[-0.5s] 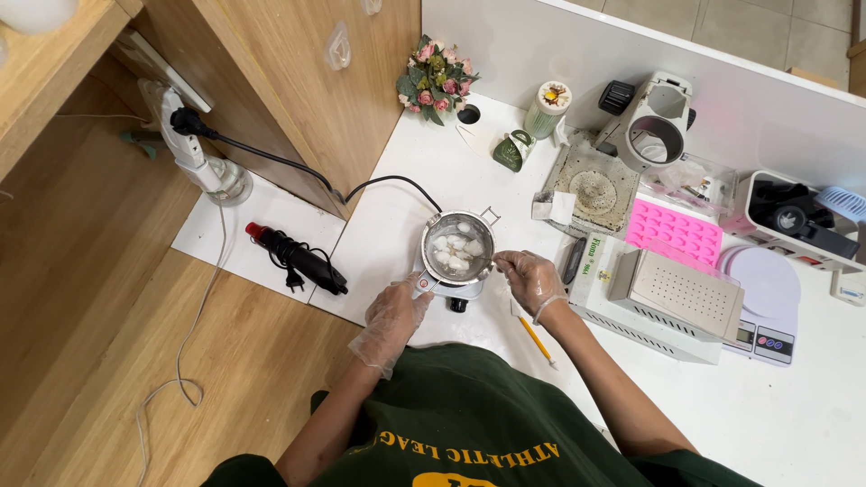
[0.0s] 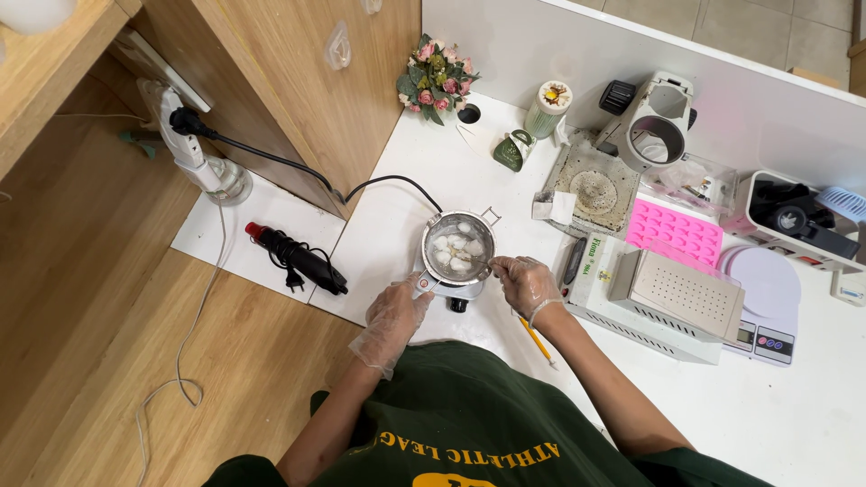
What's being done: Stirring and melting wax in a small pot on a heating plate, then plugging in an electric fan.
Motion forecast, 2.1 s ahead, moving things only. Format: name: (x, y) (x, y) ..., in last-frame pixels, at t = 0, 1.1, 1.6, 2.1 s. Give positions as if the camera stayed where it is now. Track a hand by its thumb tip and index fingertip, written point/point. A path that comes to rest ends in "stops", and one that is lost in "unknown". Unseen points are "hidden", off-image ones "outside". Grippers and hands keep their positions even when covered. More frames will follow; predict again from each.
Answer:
right hand: (495, 269)/(493, 263) (512, 280)/(499, 257) (509, 283)/(493, 267) (501, 295)/(499, 289)

